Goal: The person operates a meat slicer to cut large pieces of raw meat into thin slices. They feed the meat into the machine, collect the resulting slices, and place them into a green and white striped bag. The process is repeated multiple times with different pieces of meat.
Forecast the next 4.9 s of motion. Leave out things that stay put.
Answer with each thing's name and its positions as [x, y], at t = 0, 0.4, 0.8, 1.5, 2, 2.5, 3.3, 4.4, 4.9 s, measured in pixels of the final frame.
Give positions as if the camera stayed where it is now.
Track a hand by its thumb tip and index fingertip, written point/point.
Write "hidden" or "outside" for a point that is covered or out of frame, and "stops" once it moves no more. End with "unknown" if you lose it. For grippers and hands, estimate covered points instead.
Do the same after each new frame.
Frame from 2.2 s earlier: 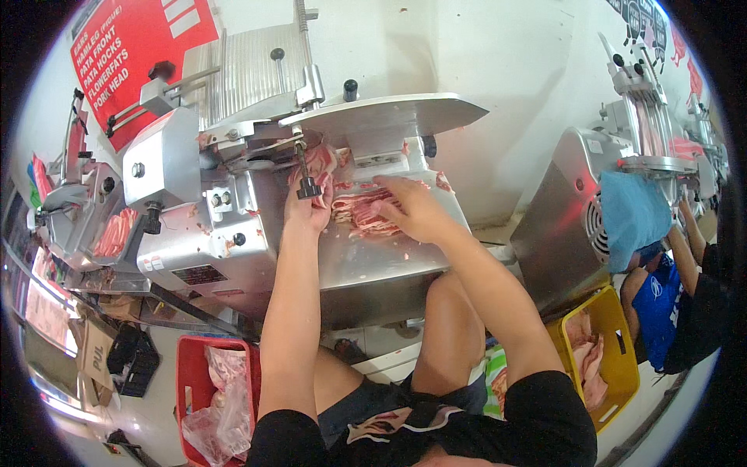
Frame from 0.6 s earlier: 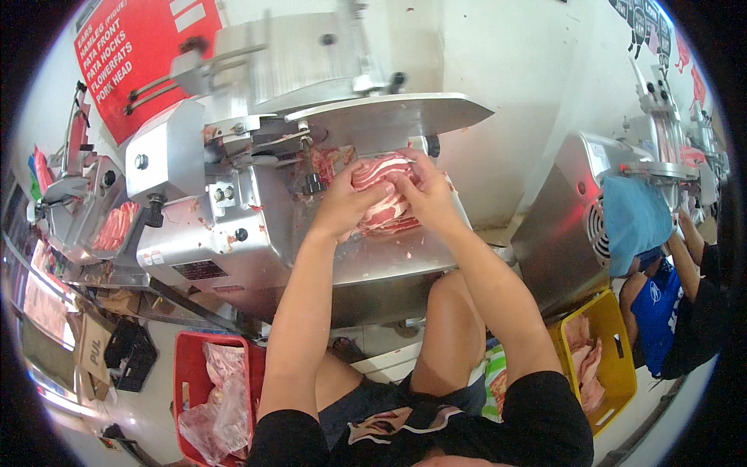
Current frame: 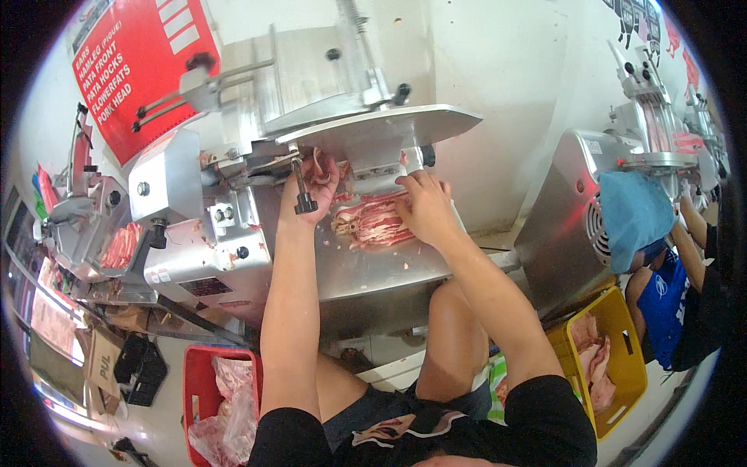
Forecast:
stack of sliced meat: [376, 222] [375, 220] [381, 218] [379, 223] [369, 222] [377, 221] [554, 380] [518, 381] [523, 378]
green and white striped bag: [498, 389] [498, 389] [498, 389] [498, 389] [498, 389] [498, 389] [537, 388] [546, 384] [547, 386]
left hand: [305, 155]/[313, 153] [311, 182]/[318, 179] [354, 213]/[345, 200] [291, 181]/[302, 173] [362, 198]/[353, 177] [369, 216]/[366, 200] [529, 347]/[541, 340] [515, 361]/[536, 343] [517, 362]/[538, 345]
right hand: [405, 203]/[401, 183] [396, 196]/[398, 177] [408, 194]/[414, 172] [432, 242]/[426, 241] [425, 250]/[428, 244] [457, 219]/[442, 225] [549, 396]/[563, 373] [492, 363]/[504, 365] [514, 381]/[528, 381]

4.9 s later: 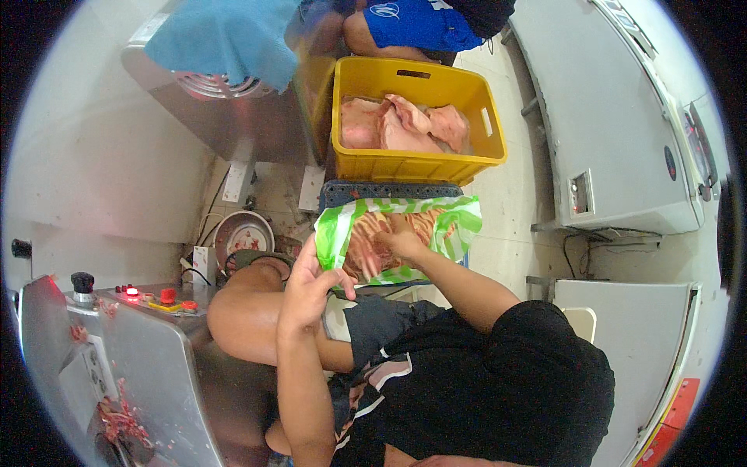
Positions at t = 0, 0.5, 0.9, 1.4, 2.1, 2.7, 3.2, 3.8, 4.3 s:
stack of sliced meat: hidden hidden hidden hidden hidden [130, 427] [153, 385] [152, 398] [143, 368]
green and white striped bag: [399, 237] [393, 233] [400, 237] [355, 331] stops
left hand: [344, 275]/[337, 229] [343, 275]/[338, 231] [333, 259]/[326, 226] [121, 425]/[112, 407] [103, 424]/[101, 419] [120, 434]/[111, 426] [143, 410]/[134, 407] [112, 422]/[104, 412] [135, 382]/[130, 386]
right hand: [375, 236]/[383, 215] [344, 262]/[355, 225] [439, 246]/[429, 227] [183, 280]/[179, 272] [172, 284]/[175, 289] [87, 302]/[86, 293] [141, 380]/[123, 369] [168, 407]/[141, 396] [127, 350]/[111, 344]

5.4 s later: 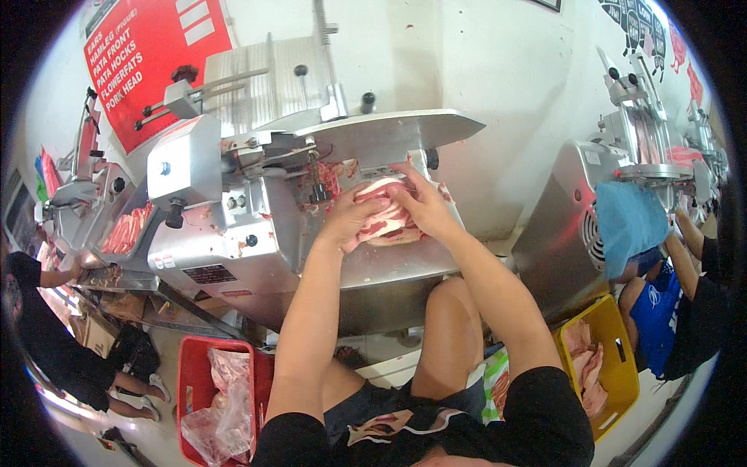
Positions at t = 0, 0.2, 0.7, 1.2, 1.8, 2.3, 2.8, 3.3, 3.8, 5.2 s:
stack of sliced meat: [385, 212] [391, 223] [374, 225] [412, 203] [392, 210] [406, 211] [418, 216] [389, 228] [382, 215] [385, 219]
left hand: [382, 194]/[382, 186] [371, 216]/[361, 204] [315, 157]/[324, 152] [403, 192]/[401, 181] [338, 147]/[341, 147] [355, 165]/[357, 157] [390, 207]/[377, 201] [330, 158]/[333, 156] [371, 195]/[369, 185] [375, 203]/[368, 194]
right hand: [393, 192]/[390, 176] [410, 207]/[412, 188] [384, 229]/[380, 208] [409, 178]/[403, 167] [394, 203]/[392, 191] [407, 199]/[402, 187] [429, 192]/[429, 186] [401, 216]/[400, 205] [395, 187]/[390, 175] [398, 200]/[399, 194]

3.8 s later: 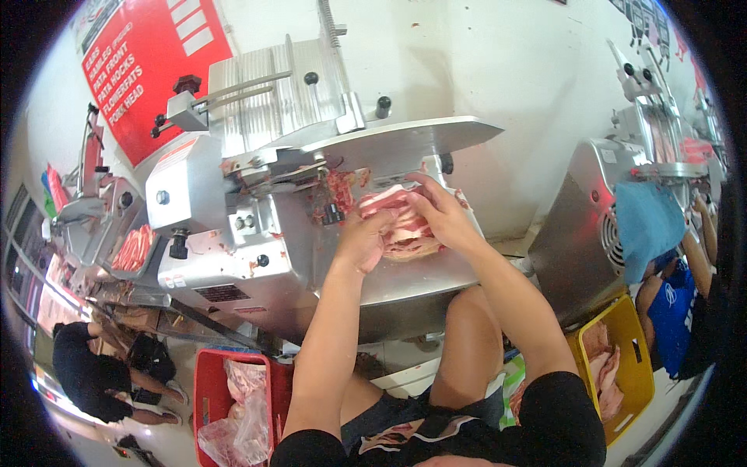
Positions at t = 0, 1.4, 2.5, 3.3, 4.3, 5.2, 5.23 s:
stack of sliced meat: [400, 224] [403, 228] [397, 225] [399, 237] [409, 233] [534, 416] [524, 415]
green and white striped bag: [514, 391] [514, 391] [514, 391] [514, 391] [514, 391] [548, 410] [548, 411]
left hand: [388, 206]/[386, 194] [393, 213]/[385, 203] [390, 202]/[392, 189] [322, 177]/[328, 171] [432, 243]/[414, 216] [546, 378]/[558, 354] [543, 379]/[558, 353]
right hand: [413, 197]/[407, 184] [417, 209]/[417, 203] [412, 201]/[411, 190] [459, 245]/[452, 237] [498, 243]/[482, 243] [552, 422]/[552, 410] [548, 418]/[549, 408]

